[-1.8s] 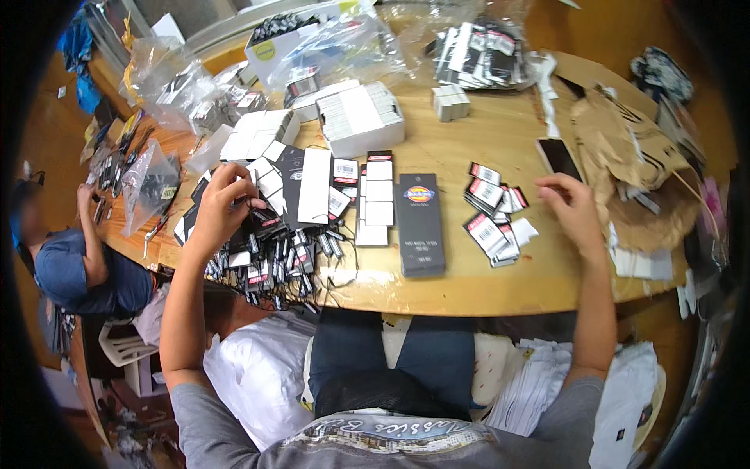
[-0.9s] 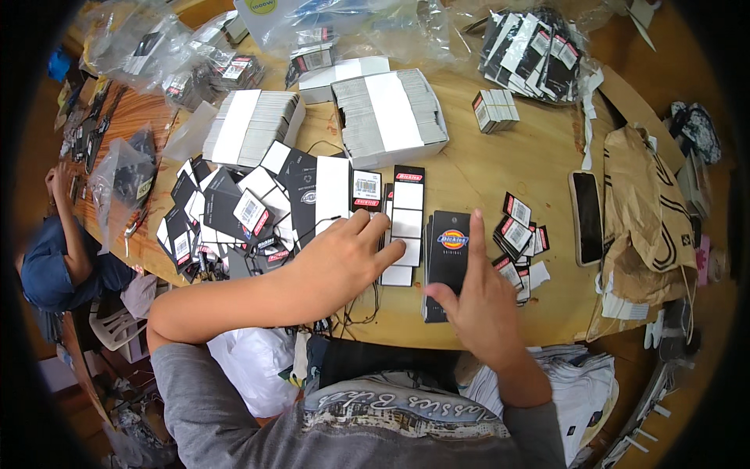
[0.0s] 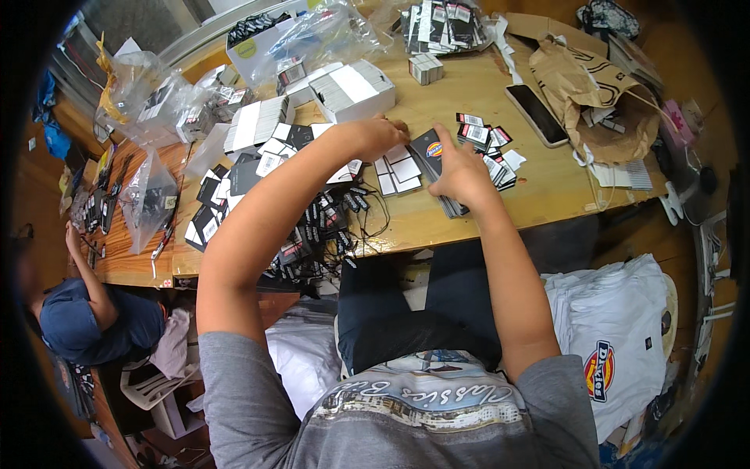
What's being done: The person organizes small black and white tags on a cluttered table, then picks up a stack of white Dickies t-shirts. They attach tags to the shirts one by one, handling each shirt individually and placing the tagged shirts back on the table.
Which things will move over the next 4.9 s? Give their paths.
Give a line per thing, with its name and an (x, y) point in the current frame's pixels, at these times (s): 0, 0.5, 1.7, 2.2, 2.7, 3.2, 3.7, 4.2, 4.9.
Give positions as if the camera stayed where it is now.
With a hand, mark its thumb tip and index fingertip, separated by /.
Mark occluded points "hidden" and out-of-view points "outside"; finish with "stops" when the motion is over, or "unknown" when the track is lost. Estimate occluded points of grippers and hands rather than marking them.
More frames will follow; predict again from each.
stack of dark Dickies hang tags: (438, 170) (432, 174) (434, 181) (426, 192) (439, 197) (424, 153) (364, 165) (408, 179) (414, 202)
stack of long white-and-black tags: (396, 164) (385, 169) (399, 183) (417, 206) (439, 210) (437, 178) (346, 171) (388, 182) (401, 206)
left hand: (374, 146)/(405, 140) (359, 162)/(389, 144) (372, 162)/(390, 160) (396, 203)/(412, 161) (416, 218)/(424, 170) (444, 196)/(392, 127) (371, 184)/(361, 158) (408, 196)/(407, 168) (417, 234)/(413, 191)
right hand: (436, 192)/(441, 128) (433, 193)/(441, 126) (435, 196)/(431, 161) (449, 201)/(438, 165) (462, 228)/(463, 181) (438, 206)/(450, 155) (436, 156)/(436, 145) (412, 154)/(412, 151) (433, 173)/(429, 174)

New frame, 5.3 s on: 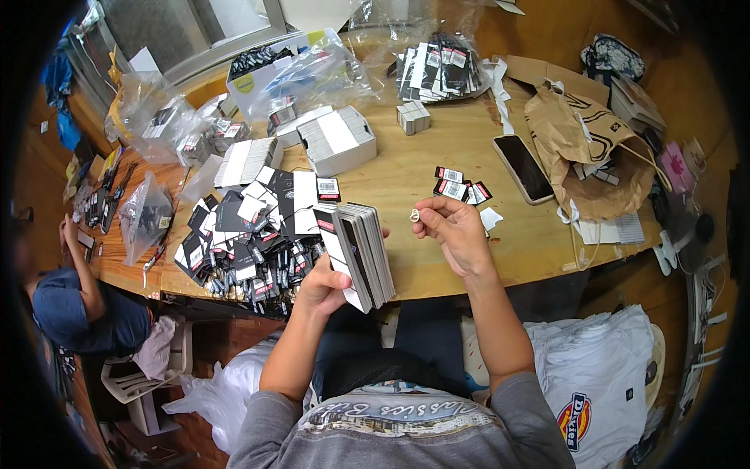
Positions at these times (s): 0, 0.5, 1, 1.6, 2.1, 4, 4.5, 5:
stack of dark Dickies hang tags: (370, 254) (396, 256) (386, 256) (389, 260) (379, 261) (374, 210) (389, 222) (394, 239)
stack of long white-and-black tags: (341, 258) (369, 258) (358, 261) (362, 262) (355, 262) (375, 237) hidden hidden
rubber band: (415, 216) (416, 231) hidden hidden (408, 245) (399, 250) (462, 258) (445, 249)
left hand: (348, 282)/(371, 230) (373, 284)/(392, 238) (365, 289)/(380, 244) (367, 290)/(381, 249) (357, 288)/(376, 245) (391, 262)/(375, 214) (397, 245)/(362, 203) (400, 259)/(423, 247)
right hand: (423, 211)/(418, 207) (417, 228)/(417, 222) (434, 213)/(425, 201) (440, 218)/(433, 216) (406, 240)/(403, 236) (446, 271)/(436, 250) (495, 282)/(439, 200) (427, 286)/(427, 222)

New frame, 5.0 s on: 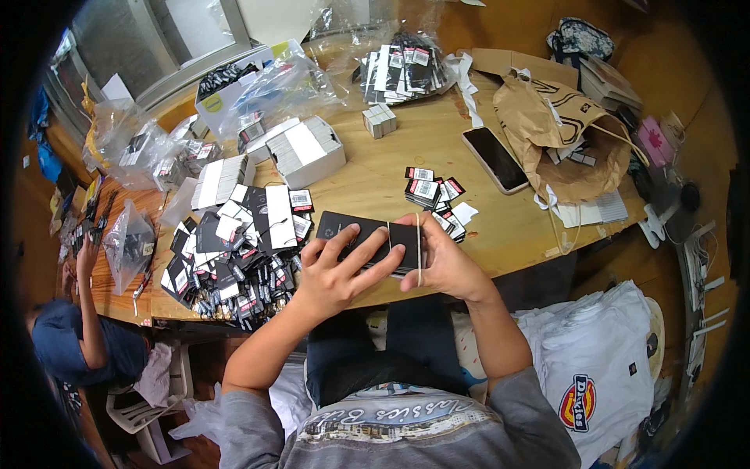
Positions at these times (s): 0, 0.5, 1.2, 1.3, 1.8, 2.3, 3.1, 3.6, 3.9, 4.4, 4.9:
stack of dark Dickies hang tags: (369, 244) (428, 228) (567, 164) (562, 167) (562, 167) (562, 167) (562, 167) (562, 167) hidden hidden hidden
large white box of tags: (306, 151) (306, 151) (306, 151) (306, 151) (314, 162) (409, 147) (622, 194) (614, 153) (576, 172) (586, 157) hidden
white-wrapped pack of tags: (223, 182) (223, 182) (223, 182) (223, 182) (235, 179) (226, 163) (309, 131) (398, 207) (438, 218) (571, 228) (588, 173)
small banded bundle of tags: (379, 121) (379, 121) (379, 121) (379, 121) (379, 121) (379, 121) (379, 121) (379, 121) (379, 121) (379, 121) (392, 133)
left hand: (375, 263)/(396, 250) (415, 249)/(413, 206) (209, 194)/(203, 146) (193, 219)/(191, 161) (214, 219)/(236, 158) (206, 202)/(213, 140) (287, 200)/(257, 94) (337, 283)/(344, 157) (372, 285)/(401, 171) (575, 255)/(541, 191) (400, 133)/(386, 90)
right hand: (403, 288)/(399, 224) (428, 257)/(453, 195) (546, 164)/(560, 146) (420, 170)/(416, 126) (329, 189)/(286, 148) (399, 176)/(398, 104) (597, 200)/(624, 176) (568, 115)/(580, 100) (552, 163)/(578, 143) (578, 285)/(564, 231) (589, 189)/(600, 163)

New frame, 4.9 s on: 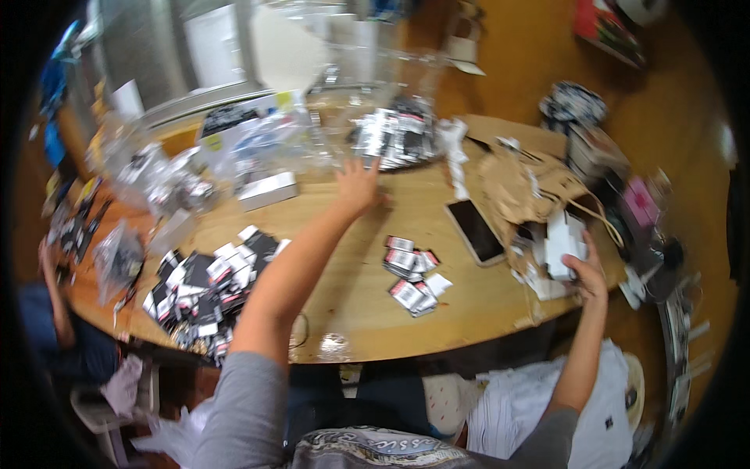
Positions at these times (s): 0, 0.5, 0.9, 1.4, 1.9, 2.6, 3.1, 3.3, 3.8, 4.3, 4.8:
small banded bundle of tags: (377, 199) (358, 126) hidden hidden hidden hidden hidden hidden hidden hidden hidden
narrow white pack of tags: (267, 190) (267, 190) (267, 190) (267, 190) (284, 191) (534, 239) hidden hidden hidden hidden hidden
empty translucent plastic wrapper: (171, 232) (171, 232) (171, 232) (179, 227) (185, 223) (126, 302) (196, 398) hidden hidden hidden hidden
pile of small barcode tags: (410, 274) (410, 274) (410, 274) (410, 274) (410, 274) (410, 274) (410, 274) (410, 274) (410, 274) (410, 274) (398, 265)
left hand: (385, 199)/(376, 156) (373, 156)/(369, 130) (290, 133)/(282, 119) (250, 124)/(251, 125) (176, 232)/(174, 226) (109, 283)/(103, 271) (191, 414)/(189, 405) (161, 376)/(150, 366) (171, 327)/(150, 321) (133, 312)/(128, 304) (144, 317)/(135, 314)
right hand: (565, 260)/(579, 231) (544, 254)/(555, 239) (529, 294)/(536, 280) (352, 235)/(341, 216) (300, 208)/(303, 188) (537, 253)/(557, 231) (524, 203)/(536, 194) (521, 207)/(532, 204) (440, 276)/(442, 265) (409, 322)/(407, 268) (393, 297)/(388, 264)

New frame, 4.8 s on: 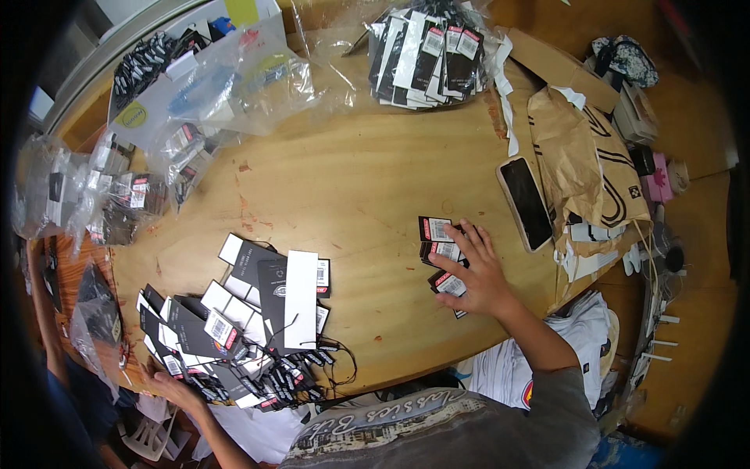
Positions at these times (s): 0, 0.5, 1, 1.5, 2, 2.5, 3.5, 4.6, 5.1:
pile of small barcode tags: (445, 258) (445, 260) (452, 267) (445, 256) (442, 262) (444, 263) (459, 272) stops
white paper scrap: hidden hidden (476, 272) (460, 260) (496, 297) hidden hidden hidden hidden
left hand: (153, 372)/(140, 364) (151, 378)/(141, 368) (146, 406)/(131, 405) (444, 287)/(425, 219) (437, 293)/(437, 238) (427, 292)/(441, 245) (460, 308)/(444, 280) outside outside
right hand: (439, 296)/(434, 258) (440, 294)/(434, 259) (453, 290)/(469, 239) (447, 291)/(475, 237) (496, 324)/(505, 304) (460, 232)/(457, 215) (459, 265)/(471, 234) (417, 420)/(416, 416) (365, 455)/(365, 450)

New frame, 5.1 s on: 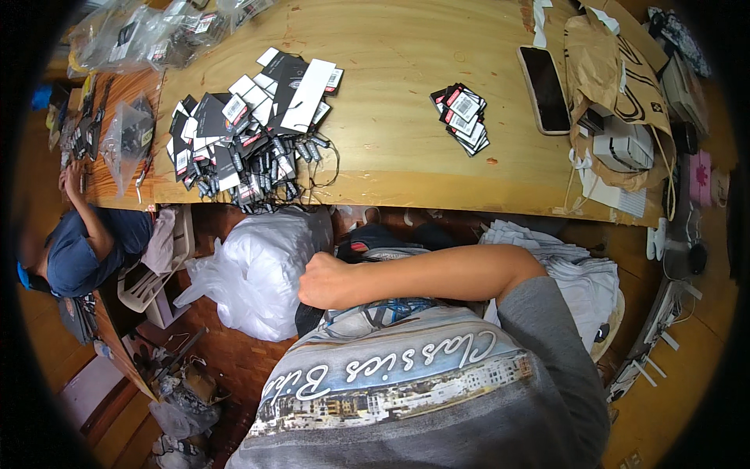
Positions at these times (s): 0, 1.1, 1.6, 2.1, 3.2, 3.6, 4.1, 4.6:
pile of small barcode tags: (461, 116) (449, 126) (447, 128) (449, 137) (449, 134) (448, 133) (445, 134) (465, 137)
left hand: (310, 374)/(306, 370) (437, 131)/(429, 101) (441, 143)/(441, 116) (441, 145)/(443, 110) (432, 124)/(436, 122) (448, 127)/(445, 116) (420, 117)/(436, 111) (429, 112)/(435, 80)
right hand: (320, 296)/(322, 291) (456, 150)/(476, 111) (448, 144)/(459, 117) (449, 149)/(452, 126) (444, 150)/(453, 127) (446, 145)/(458, 119) (445, 149)/(451, 125) (477, 154)/(480, 132)

